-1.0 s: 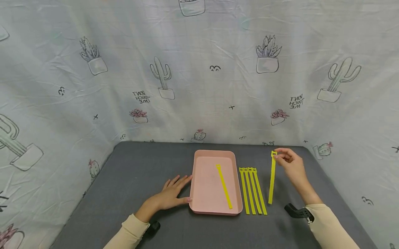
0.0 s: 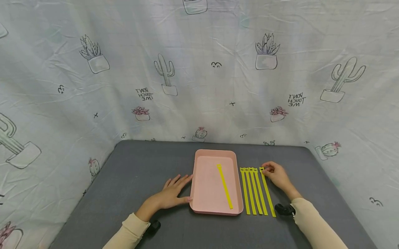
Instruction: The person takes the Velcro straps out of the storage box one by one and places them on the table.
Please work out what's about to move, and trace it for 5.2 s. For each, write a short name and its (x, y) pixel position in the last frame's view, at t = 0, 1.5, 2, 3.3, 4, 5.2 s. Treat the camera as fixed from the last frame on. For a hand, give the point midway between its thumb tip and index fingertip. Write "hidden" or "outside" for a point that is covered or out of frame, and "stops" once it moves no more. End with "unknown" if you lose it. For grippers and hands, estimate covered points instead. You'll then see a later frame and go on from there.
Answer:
right hand: (262, 170) (260, 170) (260, 168) (220, 164) (217, 166) (216, 170)

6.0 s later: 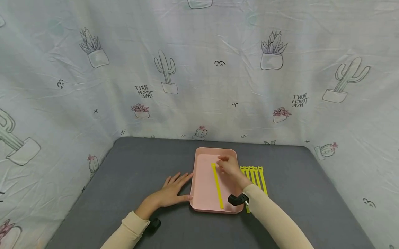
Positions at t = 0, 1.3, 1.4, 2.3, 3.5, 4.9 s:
yellow Velcro strap: (218, 185) (218, 186) (218, 186) (215, 186) (246, 167) (278, 193)
right hand: (216, 162) (212, 166) (212, 165) (211, 164) (250, 145) (270, 168)

